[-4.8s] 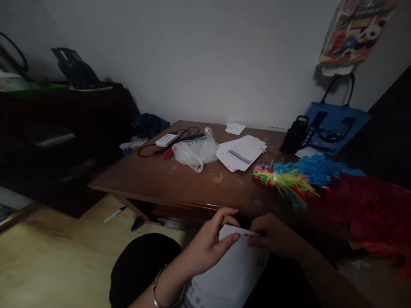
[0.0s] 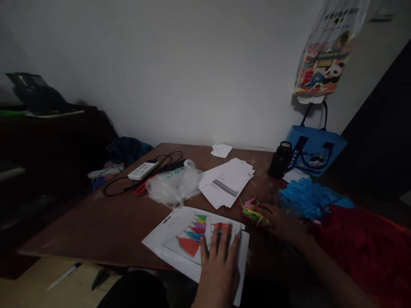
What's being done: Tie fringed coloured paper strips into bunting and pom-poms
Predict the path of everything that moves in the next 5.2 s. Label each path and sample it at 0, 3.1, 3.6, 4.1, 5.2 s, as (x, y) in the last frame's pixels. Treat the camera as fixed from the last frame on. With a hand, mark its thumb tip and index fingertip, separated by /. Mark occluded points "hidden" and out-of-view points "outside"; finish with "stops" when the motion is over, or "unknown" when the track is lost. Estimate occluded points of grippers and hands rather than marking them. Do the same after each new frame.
white paper packet with bunting picture: (196, 246) (222, 269) (217, 272) (214, 286) (235, 227)
multicoloured fringed paper bundle: (258, 216) (217, 240) (204, 240) (200, 236) hidden
right hand: (269, 225)/(254, 205) (238, 294)/(240, 249) outside/(227, 267) outside/(232, 274) (223, 233)/(222, 214)

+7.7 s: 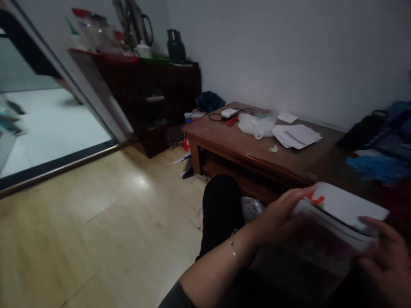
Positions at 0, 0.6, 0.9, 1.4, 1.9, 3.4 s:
white paper packet with bunting picture: (329, 238) (320, 230) (301, 218) (298, 206) (304, 198) (302, 195)
multicoloured fringed paper bundle: (317, 203) (313, 192) (292, 186) hidden hidden hidden
left hand: (313, 219)/(315, 188) (300, 189)/(303, 192) (282, 188)/(289, 189) (276, 177)/(274, 177) (293, 179)/(286, 179) (295, 182)/(290, 180)

